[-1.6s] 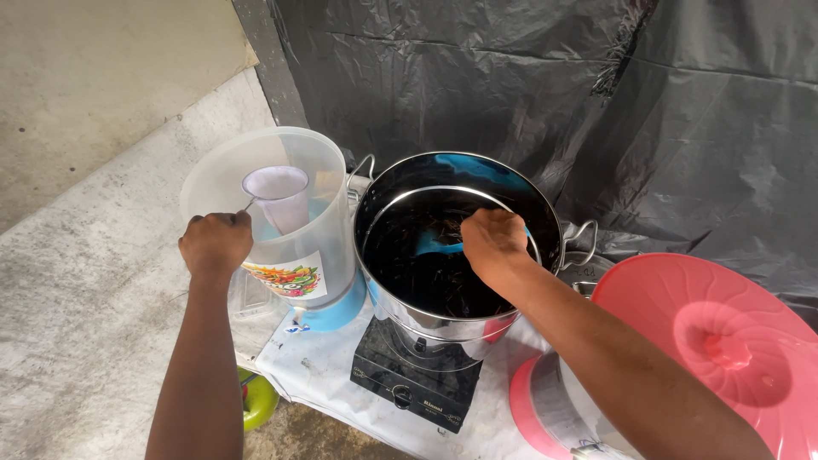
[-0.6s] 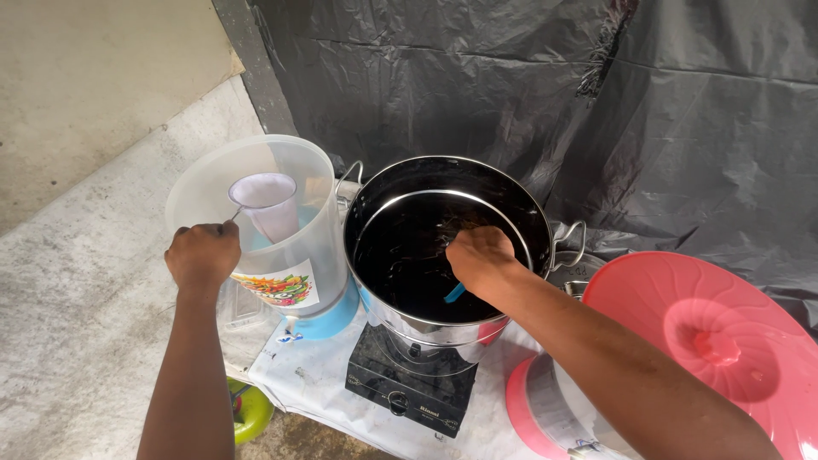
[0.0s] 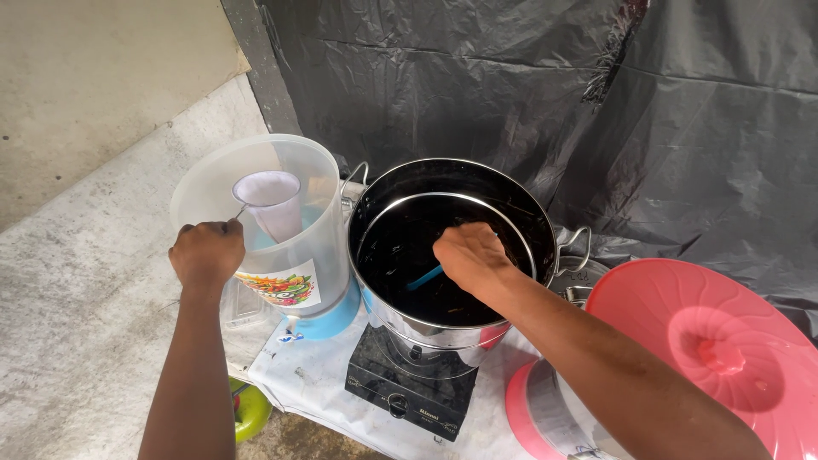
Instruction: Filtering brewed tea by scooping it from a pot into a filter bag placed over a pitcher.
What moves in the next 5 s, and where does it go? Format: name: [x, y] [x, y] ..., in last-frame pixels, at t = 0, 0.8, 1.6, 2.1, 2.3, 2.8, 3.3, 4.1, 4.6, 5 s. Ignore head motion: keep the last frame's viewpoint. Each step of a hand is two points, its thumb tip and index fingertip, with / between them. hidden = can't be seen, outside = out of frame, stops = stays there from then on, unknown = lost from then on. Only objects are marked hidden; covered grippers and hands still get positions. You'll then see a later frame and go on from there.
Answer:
blue plastic ladle: [421, 281] [431, 256] [467, 287] [447, 288] [439, 277] [438, 240] [467, 260] [436, 286] [421, 271] [430, 257]
right hand: [459, 247]/[459, 271] [488, 245]/[486, 256] [493, 268]/[488, 271] [472, 256]/[475, 274] [475, 249]/[476, 268] [505, 233]/[500, 244] [516, 248]/[507, 249] [478, 256]/[471, 276] [465, 246]/[464, 266] [476, 246]/[471, 263]

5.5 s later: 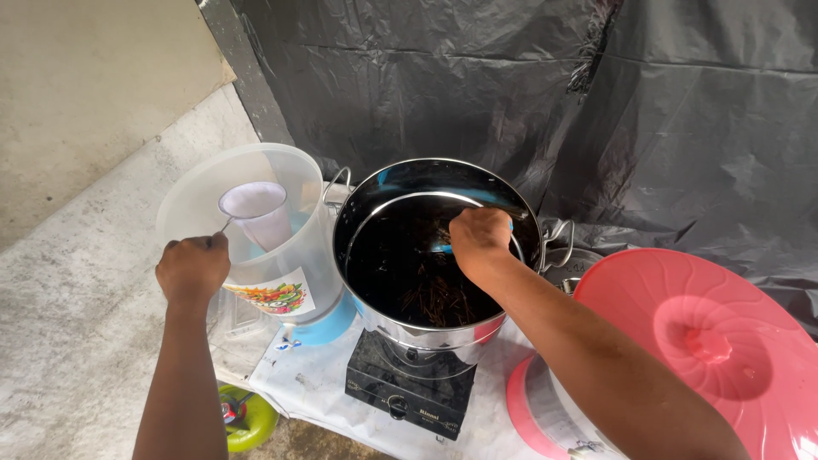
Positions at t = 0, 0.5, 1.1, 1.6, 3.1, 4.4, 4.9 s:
blue plastic ladle: [442, 249] [506, 237] [444, 300] [416, 281] hidden [420, 274] [431, 254]
right hand: [484, 246]/[478, 255] [495, 263]/[485, 265] [457, 264]/[462, 278] [444, 255]/[442, 274] [487, 262]/[485, 266] [453, 259]/[455, 276] [466, 246]/[464, 255]

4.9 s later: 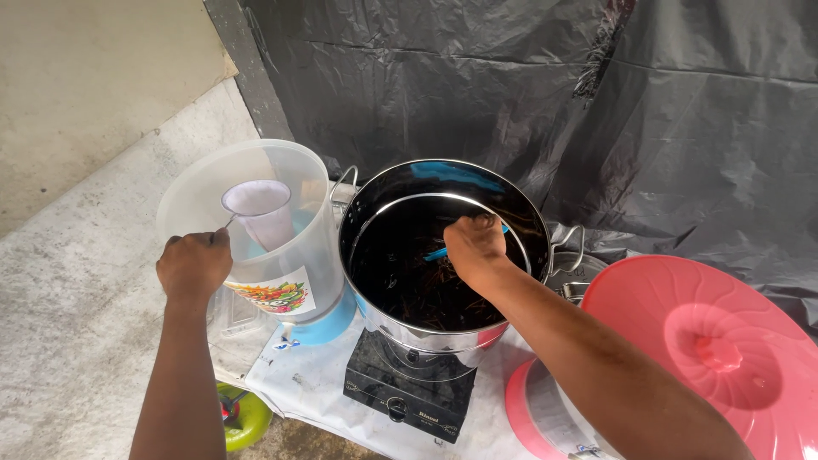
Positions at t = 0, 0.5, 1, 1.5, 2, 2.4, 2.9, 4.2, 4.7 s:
blue plastic ladle: [436, 256] [440, 269] [445, 284] [451, 299] [427, 277] [428, 256] [435, 256] [417, 270] [431, 268]
right hand: [472, 248]/[469, 257] [483, 268]/[475, 266] [483, 276]/[477, 275] [471, 281]/[478, 284] [453, 267]/[461, 269] [466, 244]/[473, 250] [470, 239]/[471, 257] [462, 248]/[465, 262] [462, 246]/[464, 266]

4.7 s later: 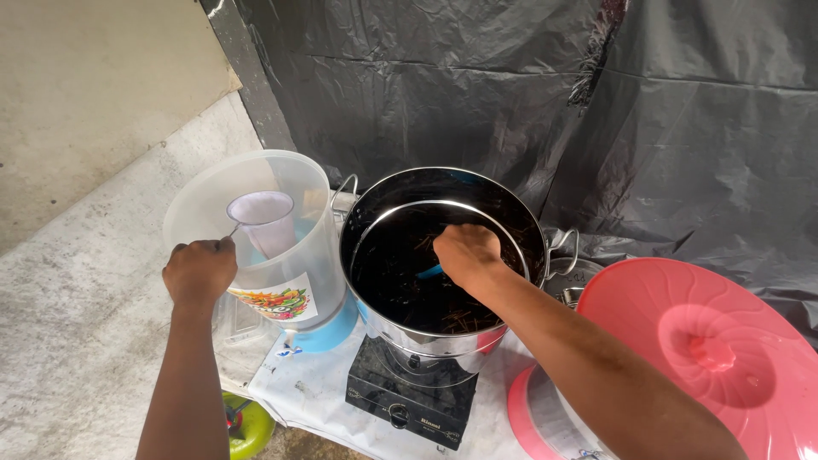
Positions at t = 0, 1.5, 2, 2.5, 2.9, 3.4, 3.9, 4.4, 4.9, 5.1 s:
blue plastic ladle: [431, 272] [420, 238] [425, 229] [423, 247] [405, 258] [408, 250] [416, 244] [417, 237] [401, 264] [394, 271]
right hand: [461, 250]/[463, 270] [494, 239]/[487, 245] [505, 229]/[498, 236] [502, 237]/[501, 252] [478, 257]/[478, 269] [481, 261]/[471, 276] [488, 253]/[477, 268] [491, 258]/[481, 274] [471, 264]/[470, 287] [456, 271]/[458, 291]

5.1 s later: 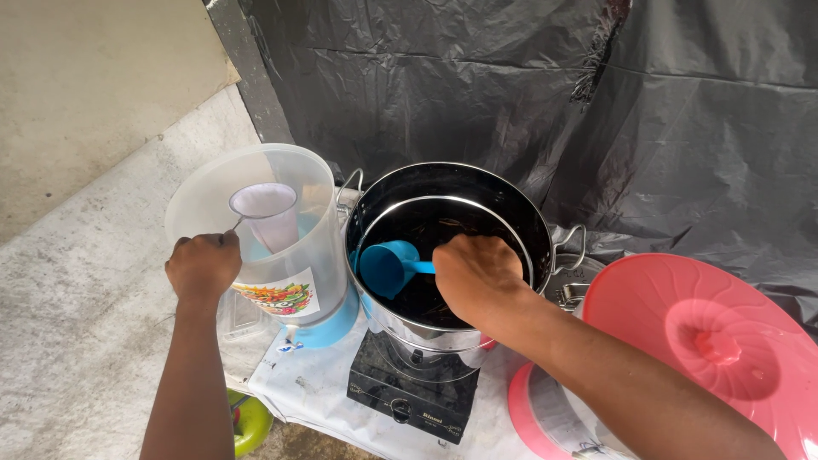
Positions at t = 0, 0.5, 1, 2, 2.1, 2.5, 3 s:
blue plastic ladle: [397, 267] [406, 255] [407, 258] [422, 245] [424, 247] [453, 259] [463, 269]
right hand: [460, 267]/[461, 288] [456, 261]/[458, 280] [462, 264]/[458, 279] [490, 247]/[488, 259] [489, 248]/[487, 259] [504, 256]/[505, 258] [520, 236]/[523, 238]

